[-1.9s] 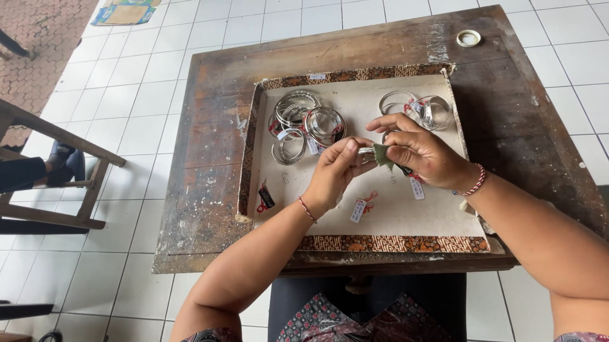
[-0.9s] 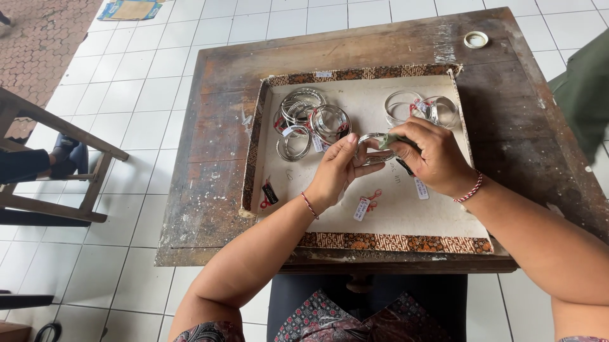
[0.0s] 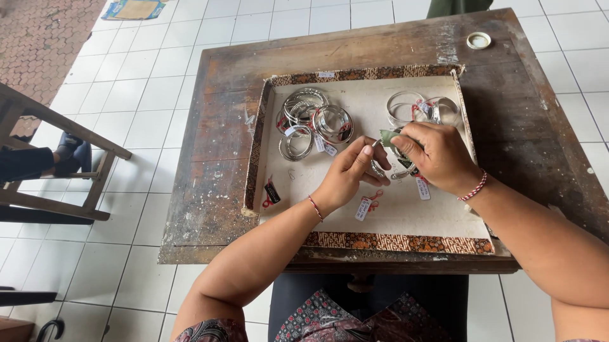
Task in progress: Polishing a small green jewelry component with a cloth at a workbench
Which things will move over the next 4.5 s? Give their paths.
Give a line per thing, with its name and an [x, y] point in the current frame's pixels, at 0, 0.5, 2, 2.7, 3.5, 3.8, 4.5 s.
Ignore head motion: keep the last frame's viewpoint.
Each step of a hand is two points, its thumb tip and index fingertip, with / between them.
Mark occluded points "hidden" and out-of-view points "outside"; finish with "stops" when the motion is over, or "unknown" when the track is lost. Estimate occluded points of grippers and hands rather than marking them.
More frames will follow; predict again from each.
silver open cuff bangle: [391, 160] [390, 161] [389, 154] [385, 144] [388, 155] [390, 158] [381, 152]
small green polishing cloth: [389, 139] [389, 146] [401, 134] [396, 133] [402, 141] [402, 144] [398, 140]
left hand: [370, 146]/[385, 155] [373, 151]/[383, 153] [377, 158]/[381, 156] [387, 162]/[376, 121] [384, 168]/[386, 124] [385, 170]/[388, 136] [396, 174]/[381, 119]
right hand: [397, 133]/[404, 147] [390, 139]/[406, 155] [404, 122]/[395, 137] [397, 132]/[389, 134] [401, 136]/[394, 141] [399, 137]/[394, 145] [400, 144]/[393, 145]

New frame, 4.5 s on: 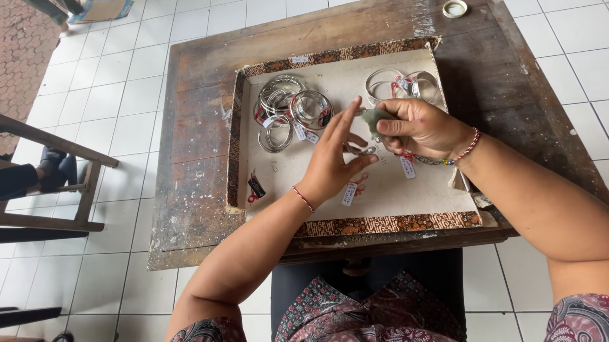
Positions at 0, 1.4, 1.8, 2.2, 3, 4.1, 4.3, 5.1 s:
silver open cuff bangle: [360, 135] [372, 146] [368, 158] [364, 161] [356, 161] [351, 158] [369, 164] [359, 156]
small green polishing cloth: [376, 121] [374, 131] [372, 135] [373, 138] [376, 148] [377, 148] [375, 142] [379, 142]
left hand: [377, 156]/[355, 101] [371, 155]/[374, 135] [357, 145]/[381, 141] [352, 142]/[380, 139] [345, 140]/[381, 162] [333, 134]/[370, 158] [360, 150]/[383, 147] [342, 138]/[381, 150]
right hand: [378, 125]/[372, 126] [369, 133]/[368, 126] [368, 139]/[369, 129] [367, 143]/[370, 133] [368, 145]/[370, 141] [374, 151]/[368, 146] [364, 150]/[366, 139] [369, 138]/[369, 143]

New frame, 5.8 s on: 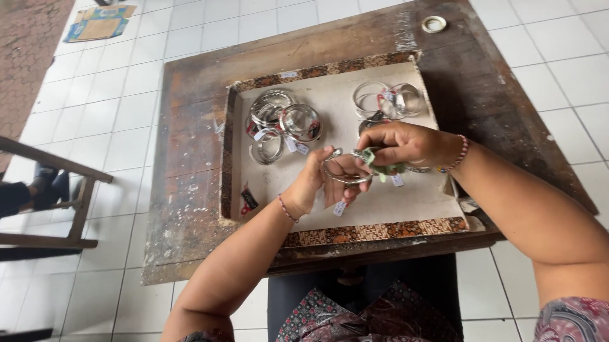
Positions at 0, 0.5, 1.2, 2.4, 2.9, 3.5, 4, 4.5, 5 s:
silver open cuff bangle: [347, 167] [348, 168] [356, 170] [360, 167] [362, 174] [362, 172] [356, 175] [352, 165] [353, 165]
small green polishing cloth: [381, 163] [371, 162] [376, 166] [356, 151] [368, 155] [365, 154] [369, 157] [375, 165] [371, 162]
left hand: [328, 147]/[365, 168] [333, 149]/[370, 170] [339, 157]/[368, 173] [349, 162]/[376, 151] [348, 161]/[377, 157] [349, 162]/[375, 156] [338, 158]/[379, 170] [334, 150]/[372, 170] [333, 150]/[367, 168]
right hand: [370, 157]/[364, 163] [365, 156]/[368, 165] [366, 166]/[367, 172] [360, 151]/[359, 136] [358, 155]/[357, 147] [355, 159]/[360, 145] [363, 149]/[366, 155] [367, 162]/[368, 166] [366, 160]/[365, 168]

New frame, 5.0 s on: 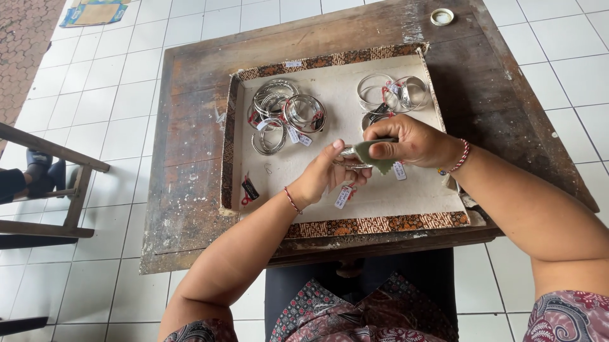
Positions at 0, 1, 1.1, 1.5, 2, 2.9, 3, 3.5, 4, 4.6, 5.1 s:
silver open cuff bangle: [356, 157] [355, 161] [350, 157] [357, 153] [363, 163] [362, 150] [356, 139] [354, 130] [355, 128] [348, 128] [353, 132]
small green polishing cloth: [375, 154] [373, 158] [373, 156] [375, 140] [366, 141] [393, 97] [390, 107] [362, 133] [370, 117] [368, 130] [366, 139]
left hand: [336, 141]/[370, 159] [335, 137]/[372, 168] [327, 133]/[368, 162] [338, 139]/[372, 154] [350, 150]/[376, 147] [349, 151]/[373, 131] [352, 152]/[354, 111] [370, 156]/[344, 104] [364, 155]/[340, 104] [362, 153]/[335, 104] [366, 154]/[341, 105]
right hand: [370, 152]/[368, 160] [370, 156]/[371, 163] [370, 157]/[367, 158] [368, 135]/[371, 142] [357, 146]/[368, 138] [395, 88]/[379, 113] [394, 105]/[377, 109] [365, 131]/[360, 141] [372, 117]/[372, 134] [364, 132]/[356, 135] [360, 136]/[350, 138]

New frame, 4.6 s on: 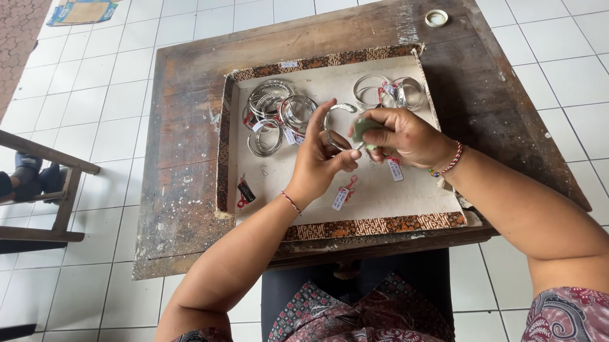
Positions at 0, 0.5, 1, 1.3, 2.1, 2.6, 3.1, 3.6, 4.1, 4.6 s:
small green polishing cloth: [364, 130] [363, 140] [361, 142] [357, 135] [358, 143] [357, 137] [356, 134] [356, 141] [356, 143] [367, 126]
left hand: [359, 153]/[331, 104] [362, 154]/[337, 106] [364, 156]/[338, 105] [372, 161]/[346, 106] [370, 158]/[343, 106] [371, 158]/[344, 107] [367, 156]/[340, 106] [362, 152]/[335, 105] [367, 156]/[340, 104] [354, 146]/[338, 114]
right hand: [361, 132]/[352, 136] [357, 137]/[346, 138] [358, 144]/[351, 143] [359, 136]/[356, 146] [355, 139]/[365, 146] [356, 131]/[369, 143] [353, 131]/[369, 143] [352, 144]/[362, 141] [352, 142]/[364, 144] [360, 120]/[369, 136]

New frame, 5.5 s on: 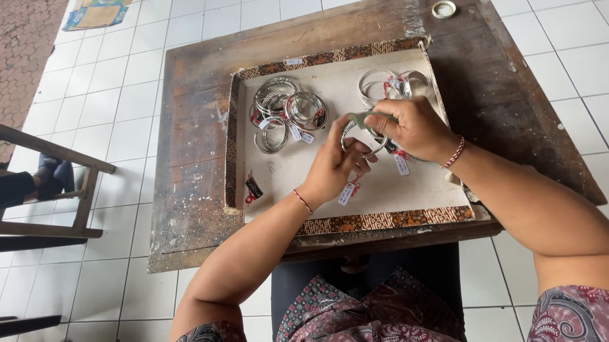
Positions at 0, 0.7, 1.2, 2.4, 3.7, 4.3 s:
small green polishing cloth: [363, 121] [375, 130] [376, 130] [369, 145] [364, 153] [361, 154]
left hand: [358, 150]/[355, 119] [342, 142]/[351, 117] [343, 141]/[350, 116] [351, 135]/[358, 118] [351, 132]/[362, 125] [352, 134]/[364, 133]
right hand: [367, 110]/[381, 128] [369, 128]/[368, 140] [371, 129]/[368, 136] [359, 143]/[379, 153] [356, 149]/[371, 158] [356, 147]/[372, 160]

